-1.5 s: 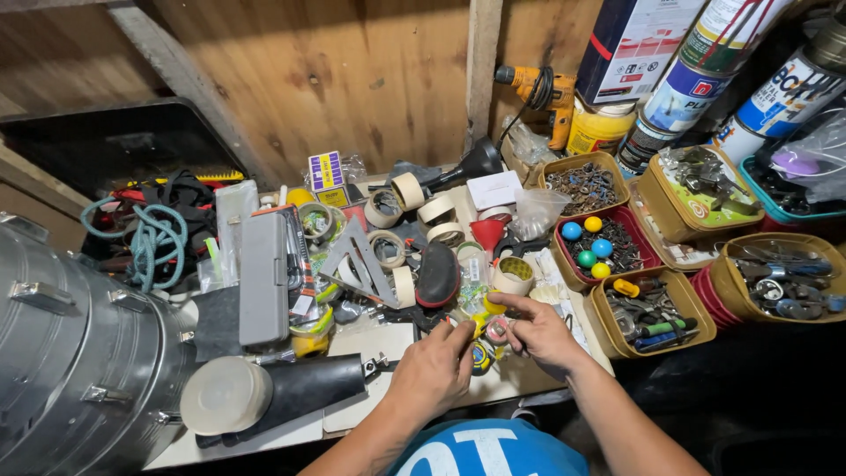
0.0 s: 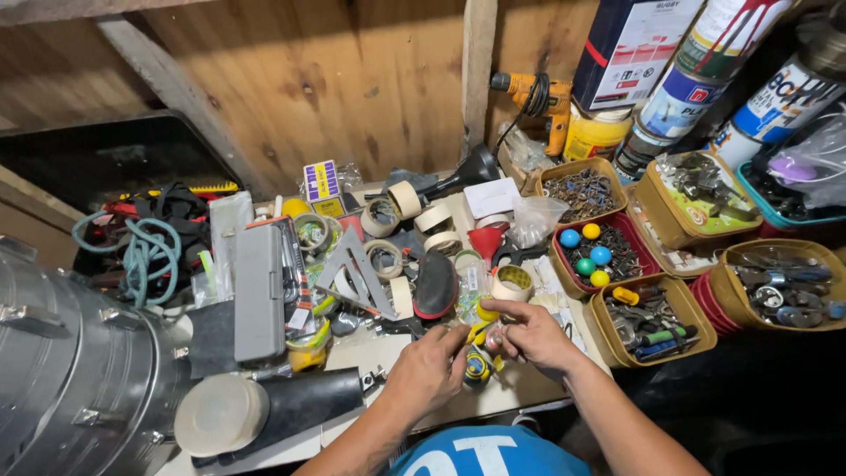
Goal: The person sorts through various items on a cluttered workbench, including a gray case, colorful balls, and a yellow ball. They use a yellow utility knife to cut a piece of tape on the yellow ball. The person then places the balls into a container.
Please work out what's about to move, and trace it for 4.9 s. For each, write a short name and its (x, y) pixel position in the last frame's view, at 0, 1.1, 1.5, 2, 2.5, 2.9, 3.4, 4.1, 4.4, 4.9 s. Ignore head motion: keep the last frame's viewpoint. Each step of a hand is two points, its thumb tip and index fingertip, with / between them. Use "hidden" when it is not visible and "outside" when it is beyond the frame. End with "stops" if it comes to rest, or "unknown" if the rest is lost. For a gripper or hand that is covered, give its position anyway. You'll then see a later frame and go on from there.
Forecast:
yellow utility knife: (473, 332) (470, 331) (473, 334) (447, 348) (449, 328) (450, 330) (445, 325) (444, 357) (441, 361) (480, 295)
yellow ball: (488, 309) (488, 308) (487, 310) (502, 305) (473, 311) (476, 313) (473, 324) (509, 323) (580, 251) (582, 253)
left hand: (467, 351)/(469, 325) (465, 350)/(468, 322) (471, 351)/(475, 324) (446, 362)/(446, 339) (475, 314)/(469, 321) (481, 327)/(474, 313) (482, 340)/(470, 306) (466, 370)/(459, 364) (460, 375)/(451, 370) (500, 313)/(490, 310)
right hand: (508, 332)/(480, 304) (509, 330)/(480, 302) (505, 333)/(479, 305) (520, 337)/(494, 298) (498, 347)/(483, 292) (483, 329)/(482, 300) (481, 338)/(484, 313) (496, 332)/(513, 318) (579, 256)/(576, 262) (536, 261)/(520, 253)

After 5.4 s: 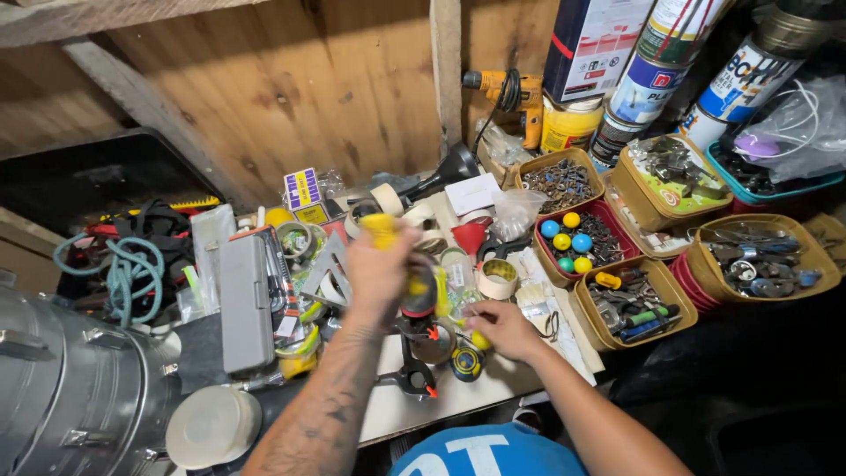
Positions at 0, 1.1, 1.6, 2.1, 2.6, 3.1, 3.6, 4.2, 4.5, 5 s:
yellow utility knife: (381, 231) (413, 325) (439, 355) (429, 353) (450, 342) (427, 359) (447, 366) (460, 361) (460, 360) (447, 366)
yellow ball: (481, 338) (485, 339) (484, 347) (476, 352) (467, 342) (497, 352) (500, 347) stops
left hand: (419, 229)/(406, 227) (422, 330)/(424, 318) (441, 366)/(443, 346) (458, 364)/(444, 345) (480, 354)/(452, 330) (441, 364)/(432, 351) (450, 377)/(448, 353) (462, 379)/(462, 351) stops
right hand: (468, 320)/(462, 310) (485, 331)/(468, 311) (490, 348)/(464, 306) (475, 344)/(462, 300) (475, 325)/(476, 323) (493, 337)/(467, 330) (500, 337)/(472, 309) (502, 342)/(470, 309) (499, 340)/(469, 310) (498, 335)/(468, 303)

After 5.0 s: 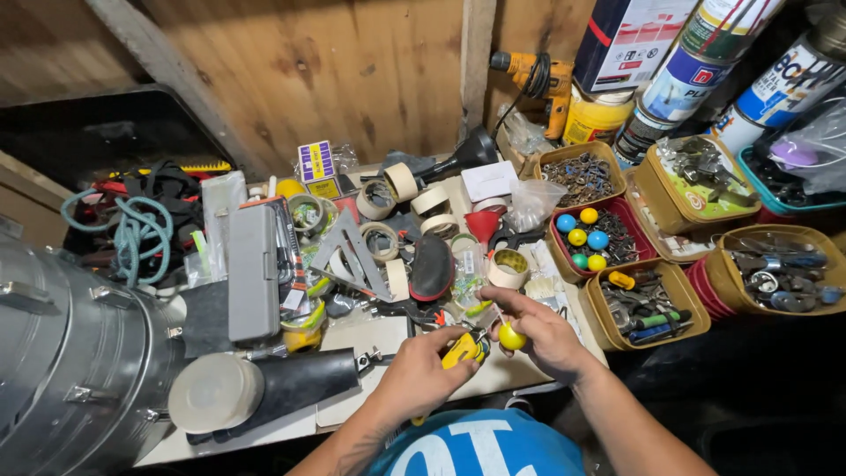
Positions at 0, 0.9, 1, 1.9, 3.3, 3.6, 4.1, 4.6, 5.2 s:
yellow utility knife: (459, 353) (462, 353) (465, 352) (447, 372) (490, 345) (487, 347) (487, 349) (497, 345) (467, 360)
yellow ball: (512, 336) (507, 340) (508, 339) (512, 333) (534, 322) (532, 324) (532, 331) (534, 325) (503, 298)
left hand: (471, 362)/(469, 335) (474, 363)/(484, 343) (473, 365)/(486, 347) (471, 357)/(487, 353) (500, 355)/(509, 346) (500, 355)/(500, 335) (498, 358)/(503, 340) (507, 351)/(506, 359) (480, 335)/(499, 330)
right hand: (512, 326)/(483, 292) (508, 327)/(477, 298) (508, 339)/(476, 302) (500, 347)/(498, 337) (542, 324)/(509, 310) (537, 326)/(511, 308) (540, 321)/(523, 336) (539, 314)/(543, 337) (508, 283)/(514, 308)

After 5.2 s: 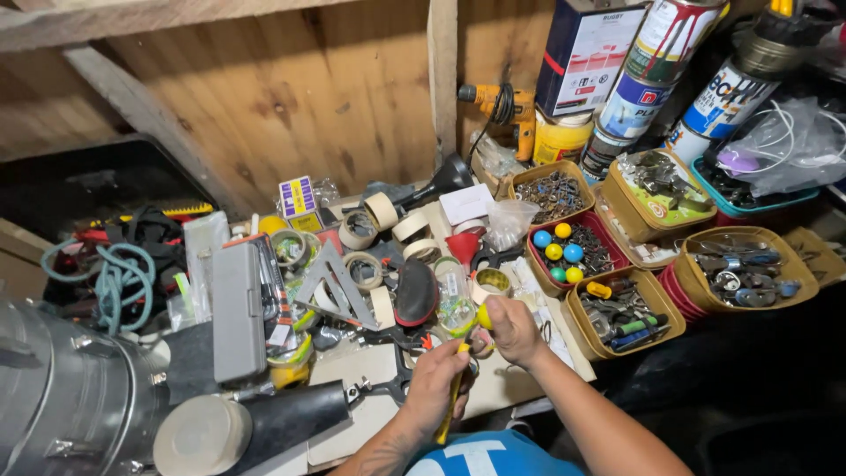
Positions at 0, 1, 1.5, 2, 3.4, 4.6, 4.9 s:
yellow utility knife: (455, 379) (443, 363) (447, 356) (453, 360) (406, 289) (423, 289) (427, 297)
yellow ball: (486, 316) (490, 294) (490, 302) (478, 297) (458, 285) (465, 291) (467, 287)
left hand: (465, 353)/(484, 347) (461, 333)/(470, 349) (468, 326)/(470, 346) (464, 331)/(469, 346) (439, 291)/(421, 277) (440, 301)/(435, 284) (445, 311)/(438, 290)
right hand: (489, 300)/(498, 325) (496, 278)/(491, 303) (493, 284)/(492, 314) (484, 281)/(494, 307) (464, 256)/(447, 304) (455, 287)/(456, 298) (458, 286)/(460, 296)

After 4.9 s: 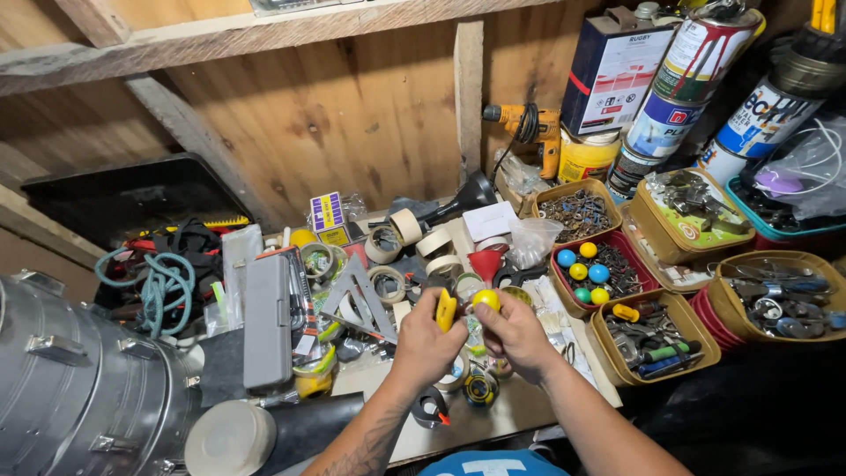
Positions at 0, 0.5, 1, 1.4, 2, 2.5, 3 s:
yellow utility knife: (446, 311) (468, 371) (473, 383) (472, 364) (475, 348) (475, 353) (473, 355)
yellow ball: (485, 303) (495, 293) (496, 300) (500, 308) (508, 320) (507, 328) (507, 332)
left hand: (462, 325)/(456, 305) (486, 369)/(486, 377) (492, 352)/(500, 371) (487, 345)/(490, 355) (484, 353)/(488, 364) (483, 359)/(479, 358) (478, 360)/(480, 360)
right hand: (476, 301)/(478, 311) (494, 289)/(479, 286) (492, 301)/(481, 287) (498, 304)/(490, 318) (510, 315)/(489, 315) (496, 338)/(485, 322) (501, 334)/(496, 334)

